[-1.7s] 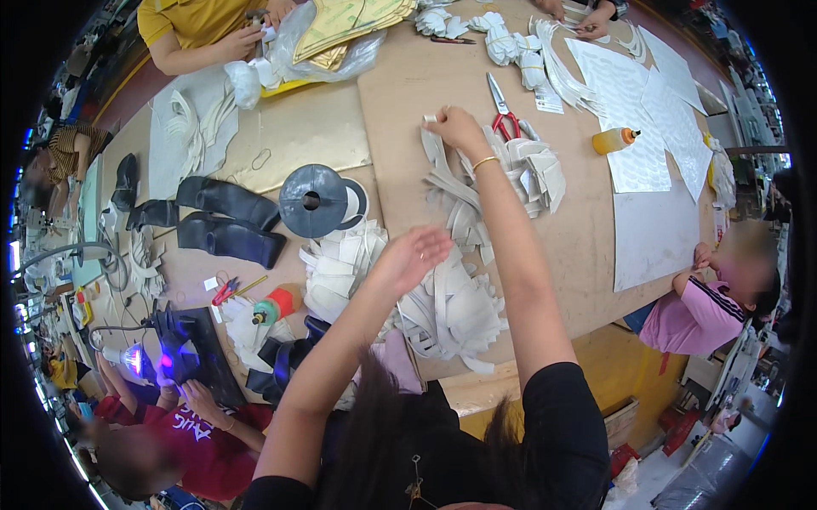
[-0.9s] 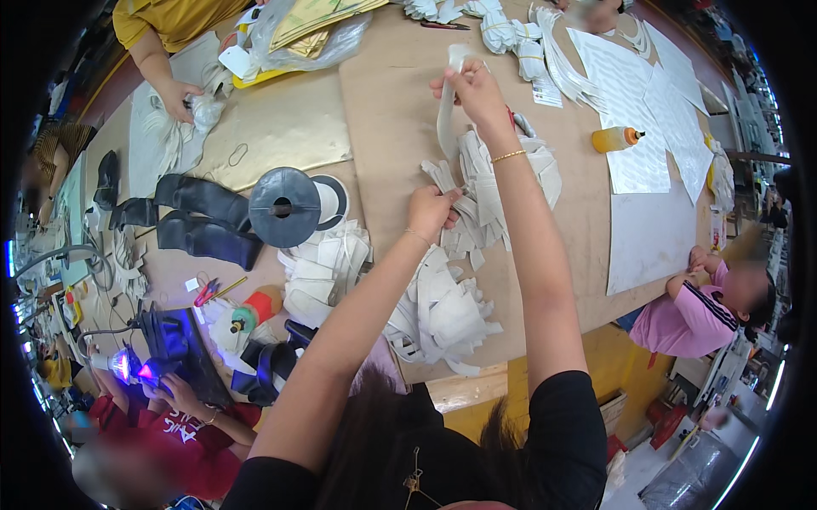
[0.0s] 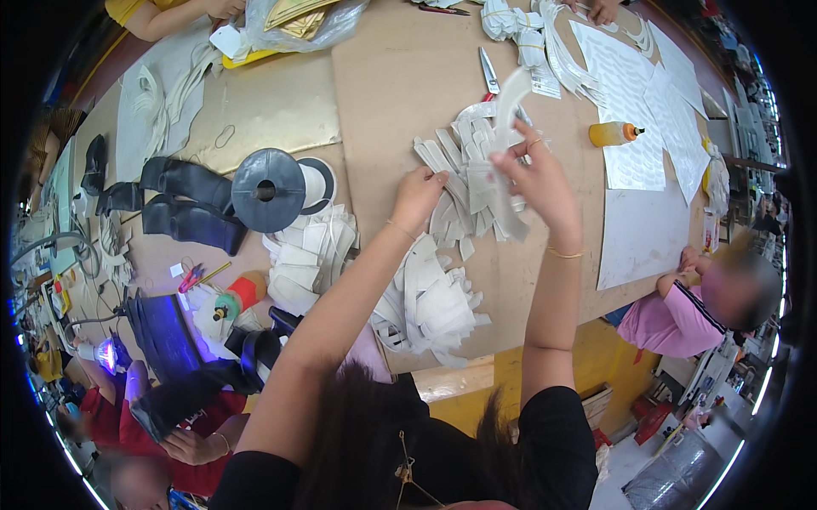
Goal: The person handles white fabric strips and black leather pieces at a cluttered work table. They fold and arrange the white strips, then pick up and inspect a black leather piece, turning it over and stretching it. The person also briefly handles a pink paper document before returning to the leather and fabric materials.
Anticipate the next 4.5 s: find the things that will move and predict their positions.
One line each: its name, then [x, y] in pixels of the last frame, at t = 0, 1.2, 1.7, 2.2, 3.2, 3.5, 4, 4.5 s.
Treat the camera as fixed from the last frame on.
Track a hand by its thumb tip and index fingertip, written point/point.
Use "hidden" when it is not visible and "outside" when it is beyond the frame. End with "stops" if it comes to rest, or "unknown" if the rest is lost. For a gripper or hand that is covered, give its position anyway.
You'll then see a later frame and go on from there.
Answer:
curved white fabric strip: [503, 138] [481, 151] hidden hidden hidden hidden hidden hidden
bundle of white fabric strips: [479, 178] [498, 172] [500, 174] [492, 175] [525, 154] [545, 117] [549, 100] [541, 100]
left hand: [449, 175]/[443, 182] [494, 186]/[491, 188] [499, 189]/[502, 186] [486, 194]/[489, 190] [521, 196]/[523, 170] [552, 188]/[543, 147] [562, 220]/[540, 165] [534, 269]/[509, 190]
right hand: [508, 151]/[521, 123] [564, 171]/[547, 174] [557, 177]/[533, 175] [548, 184]/[529, 174] [583, 170]/[571, 145] [626, 150]/[611, 117] [656, 120]/[642, 74] [682, 107]/[660, 52]

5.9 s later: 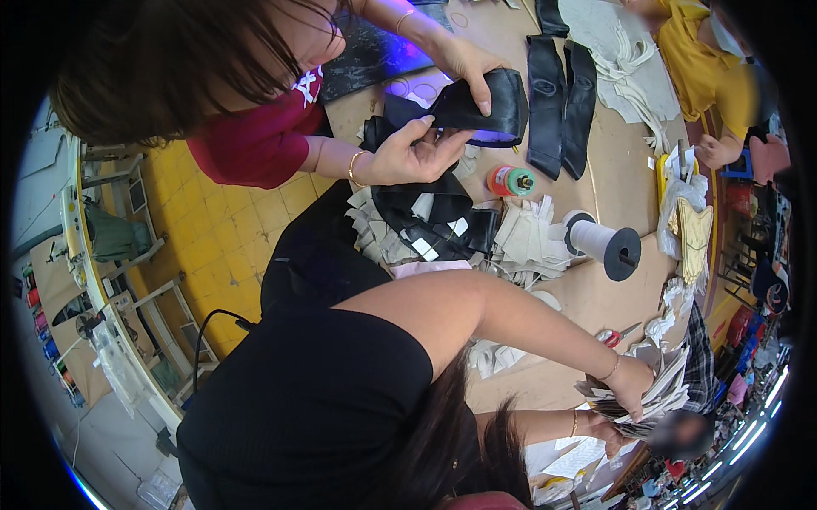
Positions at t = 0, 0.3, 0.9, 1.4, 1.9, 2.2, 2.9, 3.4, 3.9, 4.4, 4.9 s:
bundle of white fabric strips: [648, 394] [650, 394] [726, 274] [622, 193] stops
black leather shoe upper: [488, 107] [488, 107] [488, 107] [488, 107] [488, 107] [488, 107] [442, 64] [471, 151] [475, 322] [490, 312] [479, 321]
left hand: [630, 421]/[634, 401] [632, 418]/[635, 399] [721, 283]/[721, 271] [621, 186]/[616, 180] [629, 208]/[619, 168] [559, 286]/[587, 252] [366, 249]/[376, 219] [324, 123]/[376, 92] [445, 363]/[516, 274] [445, 363]/[514, 266] [426, 373]/[498, 290]
right hand: [642, 437]/[652, 423] [641, 434]/[651, 420] [722, 330]/[724, 306] [643, 220]/[640, 212] [641, 250]/[639, 249] [679, 301]/[685, 284] [469, 57]/[462, 64] [573, 134]/[540, 123] [596, 394]/[511, 345] [468, 390]/[485, 383] [485, 397]/[485, 384]

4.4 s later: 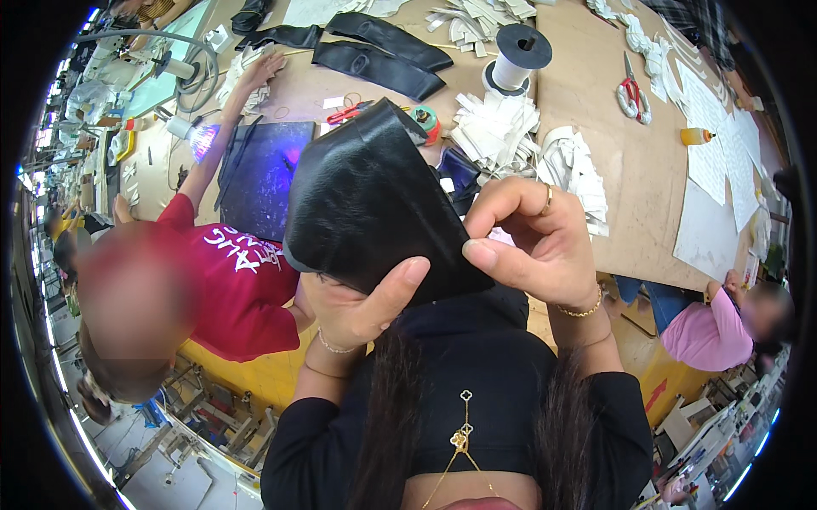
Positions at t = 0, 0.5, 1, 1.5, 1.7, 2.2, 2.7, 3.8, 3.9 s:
black leather shoe upper: [380, 210] [383, 221] [391, 225] [394, 225] stops
left hand: [416, 262]/[370, 178] [426, 281]/[384, 196] [434, 282]/[362, 190] [433, 281]/[396, 198] [431, 278]/[393, 200] [433, 281]/[387, 201] [438, 274]/[391, 191] [451, 294]/[421, 225] [453, 297]/[428, 230]
right hand: [470, 257]/[476, 239] [481, 246]/[480, 240] [453, 245]/[477, 237] [487, 215]/[485, 236] [492, 213]/[482, 238] [502, 213]/[488, 240] [509, 226]/[479, 249] [467, 278]/[488, 264] [467, 276]/[489, 264]

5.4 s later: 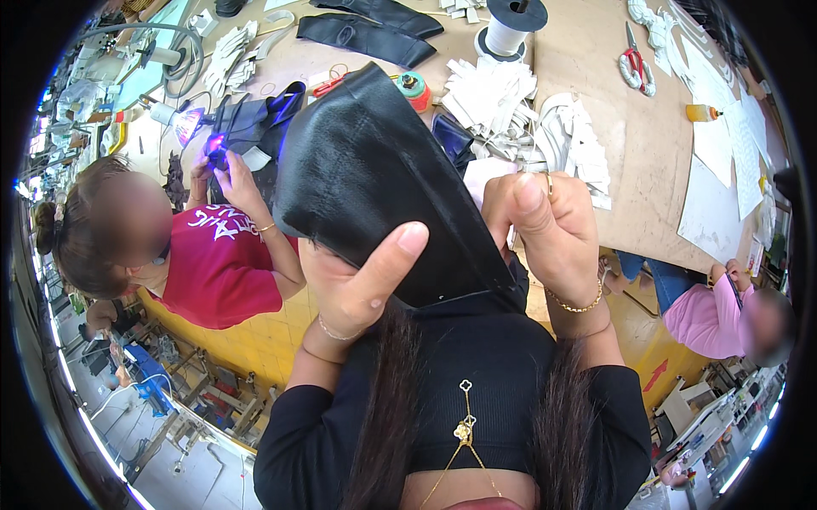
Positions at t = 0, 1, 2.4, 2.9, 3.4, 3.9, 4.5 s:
black leather shoe upper: [387, 189] [366, 176] [486, 304] [490, 305] [492, 306] [503, 299] [531, 251]
left hand: [409, 230]/[370, 149] [417, 246]/[364, 147] [473, 316]/[463, 297] [474, 315]/[460, 295] [471, 308]/[461, 286] [461, 286]/[452, 282] [385, 288]/[448, 183]
right hand: [520, 177]/[499, 252] [492, 212]/[482, 228] [519, 347]/[519, 263] [523, 352]/[522, 263] [522, 351]/[518, 257] [564, 279]/[531, 162] [655, 85]/[644, 73]

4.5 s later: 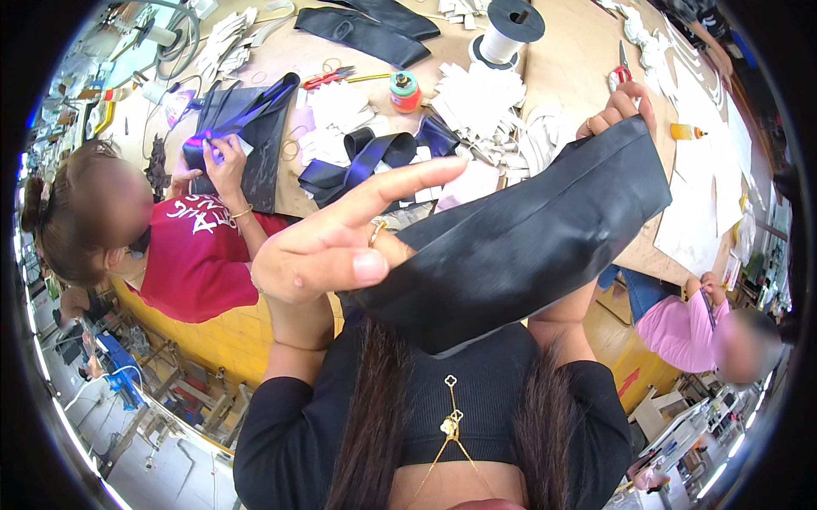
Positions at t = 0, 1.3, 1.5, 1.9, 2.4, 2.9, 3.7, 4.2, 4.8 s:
black leather shoe upper: [517, 249] [514, 260] [518, 257] [522, 258] [483, 265] [533, 222] [294, 335] [327, 277] [306, 333]
left hand: [381, 273]/[442, 177] [367, 257]/[411, 152] [382, 257]/[410, 153] [357, 263]/[349, 254] [328, 273]/[336, 256] [347, 199]/[341, 192] [323, 188]/[338, 119] [45, 356]/[26, 275] [96, 369]/[81, 309]
right hand: [644, 102]/[635, 90] [717, 162]/[712, 144] [721, 170]/[718, 153] [728, 220]/[728, 188] [719, 207]/[717, 180] [699, 241]/[699, 180] [363, 341]/[269, 305] [376, 267]/[345, 231] [511, 130]/[516, 121]

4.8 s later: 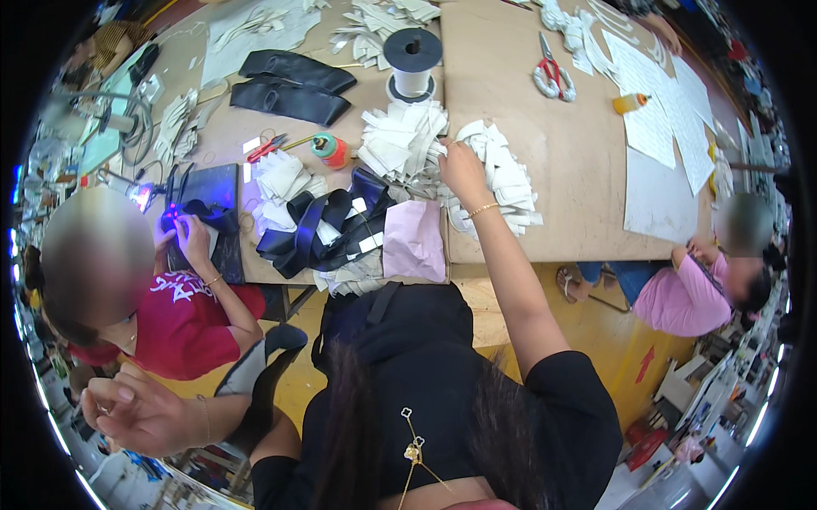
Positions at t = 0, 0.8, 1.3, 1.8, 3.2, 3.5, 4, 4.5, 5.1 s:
black leather shoe upper: [259, 389] [289, 366] [307, 343] [298, 383] [281, 379] [282, 383] [285, 384] [288, 383] [296, 381]
thin white tape: [442, 134] [527, 104] [499, 122] stops
pink paper sheet: [414, 240] [414, 240] [414, 240] [414, 240] [415, 273] [400, 263] [390, 240] [396, 252] [406, 262]
left hand: [105, 423]/[89, 380] [179, 316]/[173, 279] [218, 255]/[217, 224] [257, 269]/[253, 248] [317, 275]/[295, 246] [317, 277]/[295, 248] [317, 277]/[296, 248] [328, 283]/[309, 250] [341, 291]/[325, 257]
right hand: [442, 159]/[446, 148] [606, 115]/[598, 107] [602, 131]/[609, 117] [451, 174]/[447, 167] [441, 221]/[435, 218] [433, 210]/[425, 198] [425, 201]/[417, 179] [431, 223]/[409, 195] [425, 237]/[412, 204]

